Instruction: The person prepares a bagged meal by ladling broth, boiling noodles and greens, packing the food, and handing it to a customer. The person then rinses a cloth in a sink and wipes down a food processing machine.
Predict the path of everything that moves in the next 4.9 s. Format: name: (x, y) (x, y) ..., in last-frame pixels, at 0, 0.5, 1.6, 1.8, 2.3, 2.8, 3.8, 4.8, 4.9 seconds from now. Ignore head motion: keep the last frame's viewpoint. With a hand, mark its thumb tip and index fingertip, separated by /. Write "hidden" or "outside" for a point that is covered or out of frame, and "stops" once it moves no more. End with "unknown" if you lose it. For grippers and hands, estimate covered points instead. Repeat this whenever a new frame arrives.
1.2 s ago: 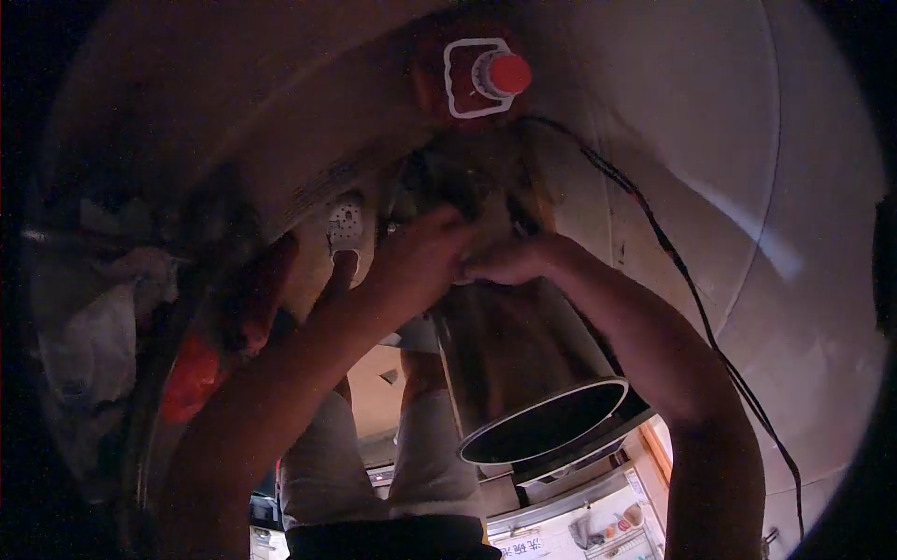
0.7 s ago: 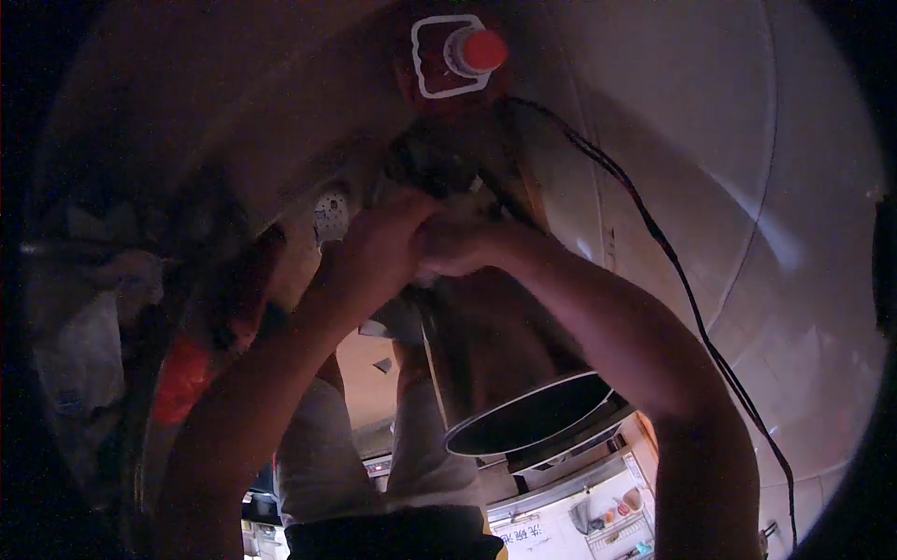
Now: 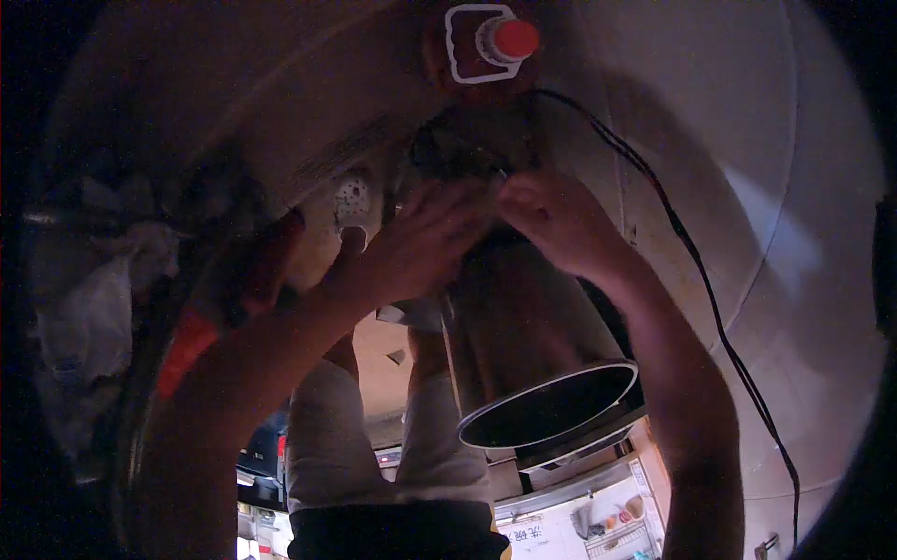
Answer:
pale wiping cloth: (476, 203) (455, 263) (575, 245) (565, 257) (480, 234) (412, 253) (428, 259) (462, 257) (453, 270)
left hand: (454, 256)/(486, 216) (449, 263)/(482, 226) (579, 255)/(603, 233) (551, 264)/(564, 247) (464, 230)/(487, 190) (399, 275)/(398, 222) (417, 252)/(436, 223) (457, 278)/(500, 257) (436, 286)/(478, 268)
right hand: (497, 213)/(502, 198) (488, 263)/(493, 207) (573, 269)/(576, 254) (564, 262)/(564, 244) (484, 245)/(477, 179) (429, 241)/(378, 173) (448, 252)/(425, 203) (538, 403)/(558, 381) (531, 399)/(549, 378)

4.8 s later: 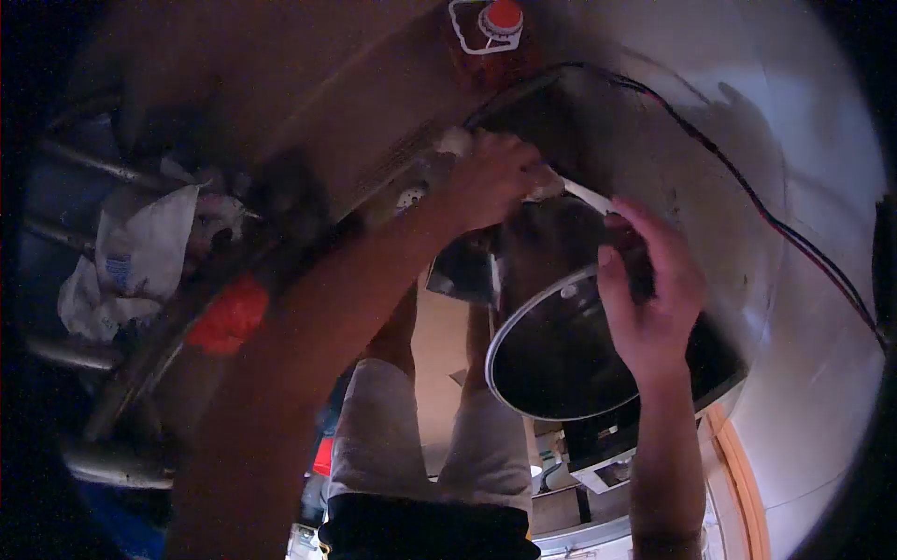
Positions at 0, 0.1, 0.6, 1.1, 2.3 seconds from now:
pale wiping cloth: (516, 176) (508, 189) (449, 242) (450, 269) (496, 469)
left hand: (512, 202)/(552, 172) (492, 211)/(532, 184) (448, 276)/(456, 232) (441, 301)/(438, 264) (491, 477)/(503, 461)
right hand: (605, 253)/(621, 204) (596, 245)/(610, 202) (610, 254)/(616, 220) (610, 244)/(616, 217) (483, 472)/(516, 455)

